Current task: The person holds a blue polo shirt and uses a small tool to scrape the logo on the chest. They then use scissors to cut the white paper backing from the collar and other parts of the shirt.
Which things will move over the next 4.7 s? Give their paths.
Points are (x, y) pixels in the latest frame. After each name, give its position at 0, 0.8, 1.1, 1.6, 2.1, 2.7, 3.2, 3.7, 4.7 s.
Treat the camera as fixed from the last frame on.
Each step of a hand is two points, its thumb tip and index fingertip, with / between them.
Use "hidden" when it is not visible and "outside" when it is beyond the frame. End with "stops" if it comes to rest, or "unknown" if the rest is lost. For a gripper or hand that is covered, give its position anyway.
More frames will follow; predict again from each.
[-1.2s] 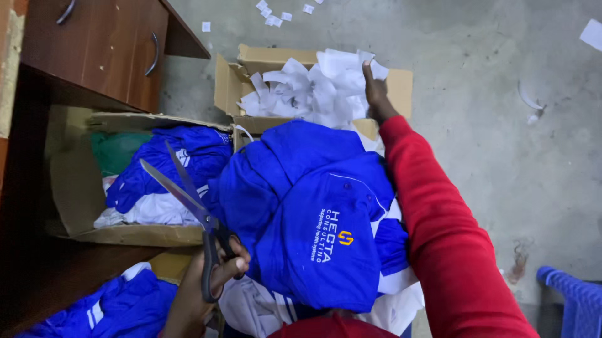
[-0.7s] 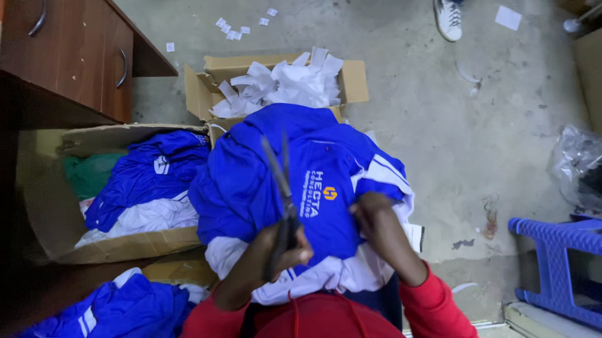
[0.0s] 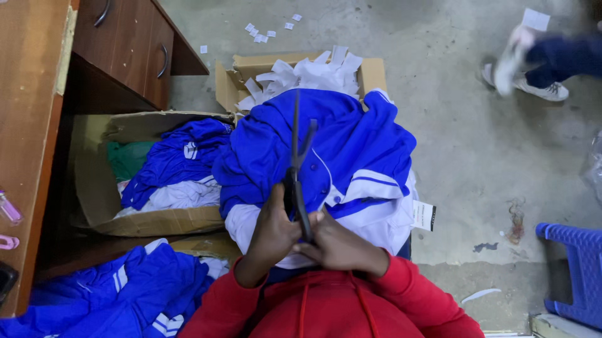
black-handled scissors: (294, 177) (270, 152) (247, 146) (331, 198) (282, 169) (302, 206) (290, 257) (318, 232) (326, 229)
blue polo shirt with white collar: (315, 160) (315, 155) (310, 150) (286, 153) (307, 147) (312, 149) (304, 149) (305, 150) (300, 148)
white paper backing sheet: hidden (327, 183) (346, 182) (372, 149) (342, 170) (368, 175) (372, 162) (376, 166) (364, 163)
left hand: (321, 213)/(295, 199) (299, 181)/(290, 175) (273, 170)/(263, 169) (338, 217)/(328, 200) (311, 198)/(301, 183) (314, 237)/(309, 231) (281, 291)/(281, 288) (314, 268)/(311, 266) (325, 258)/(321, 249)
right hand: (297, 255)/(300, 246) (325, 205)/(339, 212) (371, 192)/(373, 195) (410, 141)/(408, 151) (357, 180)/(380, 171) (362, 198)/(362, 184) (379, 168)/(371, 162) (368, 174)/(370, 196) (351, 205)/(349, 184)

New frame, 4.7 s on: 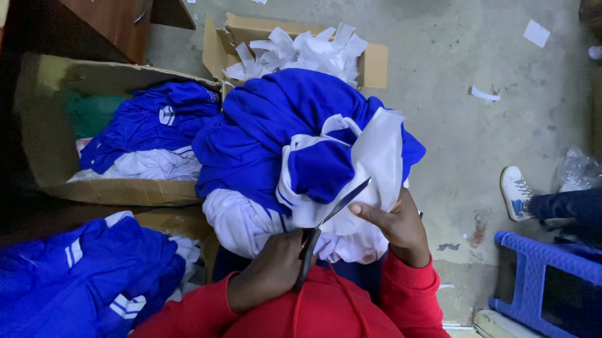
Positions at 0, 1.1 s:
black-handled scissors: (316, 230) (290, 216)
white paper backing sheet: (372, 169) (365, 207)
left hand: (313, 261)/(309, 251) (252, 239)/(252, 236)
right hand: (352, 213)/(352, 189) (406, 212)/(359, 189)

